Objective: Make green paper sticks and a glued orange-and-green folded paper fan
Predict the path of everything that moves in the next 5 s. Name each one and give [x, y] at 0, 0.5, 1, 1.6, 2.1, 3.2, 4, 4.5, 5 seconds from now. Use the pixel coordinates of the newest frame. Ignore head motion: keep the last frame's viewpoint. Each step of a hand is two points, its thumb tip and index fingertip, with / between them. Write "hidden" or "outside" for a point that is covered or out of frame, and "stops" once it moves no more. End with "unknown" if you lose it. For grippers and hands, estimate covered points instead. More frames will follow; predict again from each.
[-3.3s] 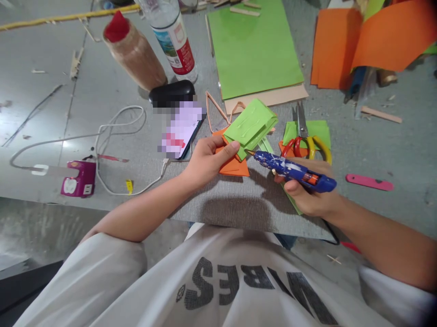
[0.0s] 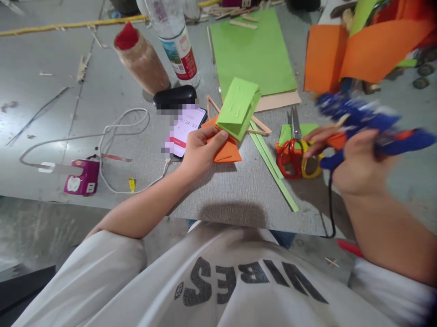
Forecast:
green and orange folded paper fan: [238, 109] [247, 112] [250, 117] [263, 137] [220, 105] [234, 150] [231, 151] [250, 134] [253, 137]
folded orange paper piece: [227, 152] [227, 152] [227, 152] [238, 168] [278, 115] [258, 140] [251, 143] [251, 142] [259, 154]
left hand: [231, 129]/[229, 139] [234, 130]/[235, 138] [233, 131]/[237, 135] [242, 146]/[240, 155] [209, 108]/[213, 123] [231, 150]/[225, 157] [233, 149]/[221, 155] [229, 146]/[223, 152] [233, 156]/[224, 158]

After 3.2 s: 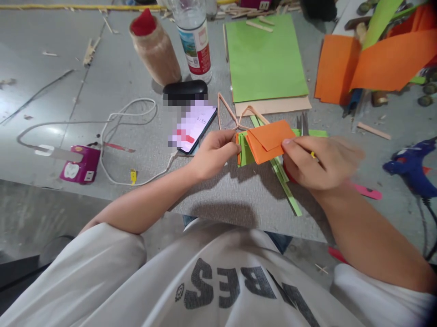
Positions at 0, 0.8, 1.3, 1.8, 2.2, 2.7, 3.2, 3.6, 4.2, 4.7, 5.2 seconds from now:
green and orange folded paper fan: [244, 148] [242, 149] [263, 133] [267, 137] [267, 139] [271, 142] [263, 148] [257, 154] [257, 156] [260, 149] [261, 147]
folded orange paper piece: [270, 141] [264, 143] [267, 141] [277, 153] [274, 151] [278, 153] [266, 157] [262, 160] [262, 162] [263, 156] [264, 158]
left hand: [242, 149]/[234, 155] [244, 147]/[231, 153] [240, 144]/[233, 150] [245, 155]/[234, 156] [240, 160]/[239, 160] [241, 162]/[245, 156] [257, 173]/[254, 139] [251, 163]/[241, 152] [249, 157]/[245, 158] [256, 167]/[246, 145] [252, 160]/[250, 140]
right hand: [279, 147]/[280, 148] [277, 150]/[276, 151] [285, 152]/[288, 130] [292, 160]/[284, 124] [282, 154]/[275, 126] [281, 155]/[283, 125] [270, 165]/[274, 157] [266, 168]/[269, 160] [268, 171]/[271, 169] [265, 168]/[276, 159] [266, 166]/[272, 155]

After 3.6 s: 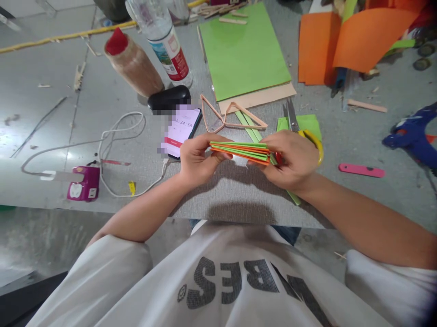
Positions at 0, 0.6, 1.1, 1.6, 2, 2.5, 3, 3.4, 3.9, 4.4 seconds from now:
green and orange folded paper fan: [241, 149] [240, 152] [243, 144] [244, 142] [244, 142] [245, 146] [247, 154] [246, 157] [246, 155] [251, 146]
folded orange paper piece: [241, 155] [240, 157] [243, 151] [244, 152] [244, 155] [243, 138] [241, 149] [239, 154] [237, 158] [237, 144]
left hand: [235, 160]/[227, 150] [233, 153]/[231, 155] [240, 163]/[230, 142] [235, 156]/[232, 137] [235, 157]/[233, 141] [234, 134]/[222, 137] [241, 153]/[242, 145] [242, 152]/[243, 136] [245, 154]/[247, 140] [237, 150]/[234, 129]
right hand: [251, 162]/[254, 154] [251, 165]/[257, 162] [249, 162]/[261, 152] [251, 160]/[258, 149] [251, 157]/[259, 151] [246, 163]/[255, 123] [243, 169]/[246, 136] [245, 171]/[246, 136] [238, 163]/[247, 133] [246, 153]/[259, 130]

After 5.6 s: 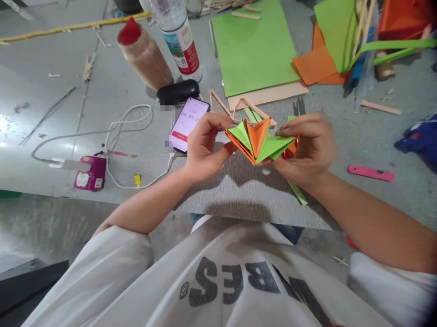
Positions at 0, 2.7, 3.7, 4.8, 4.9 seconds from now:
green and orange folded paper fan: [261, 144] [258, 157] [248, 185] [246, 184] [254, 179]
folded orange paper piece: [240, 147] [248, 163] [239, 186] [236, 184] [246, 179]
left hand: [236, 160]/[227, 127] [253, 184]/[236, 156] [251, 179]/[244, 164] [252, 173]/[245, 165] [251, 171]/[246, 159]
right hand: [254, 167]/[280, 132] [254, 174]/[261, 135] [251, 181]/[250, 173] [251, 179]/[251, 173] [254, 175]/[254, 166]

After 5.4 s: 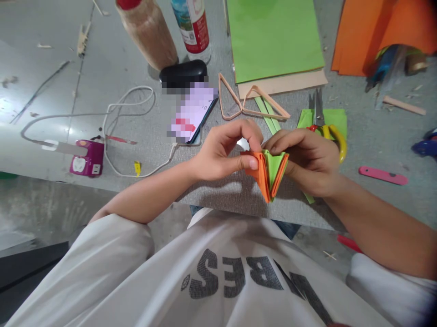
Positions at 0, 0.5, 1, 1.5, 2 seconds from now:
green and orange folded paper fan: [272, 173] [267, 176] [262, 178] [263, 143] [266, 139]
folded orange paper piece: [262, 175] [257, 179] [250, 179] [255, 151] [258, 148]
left hand: [261, 174]/[249, 153] [259, 171]/[250, 158] [257, 172]/[246, 160] [251, 138]/[245, 134] [252, 131]/[242, 130]
right hand: [269, 170]/[272, 156] [264, 180]/[260, 159] [261, 178]/[259, 161] [260, 174]/[270, 138] [268, 157]/[263, 147]

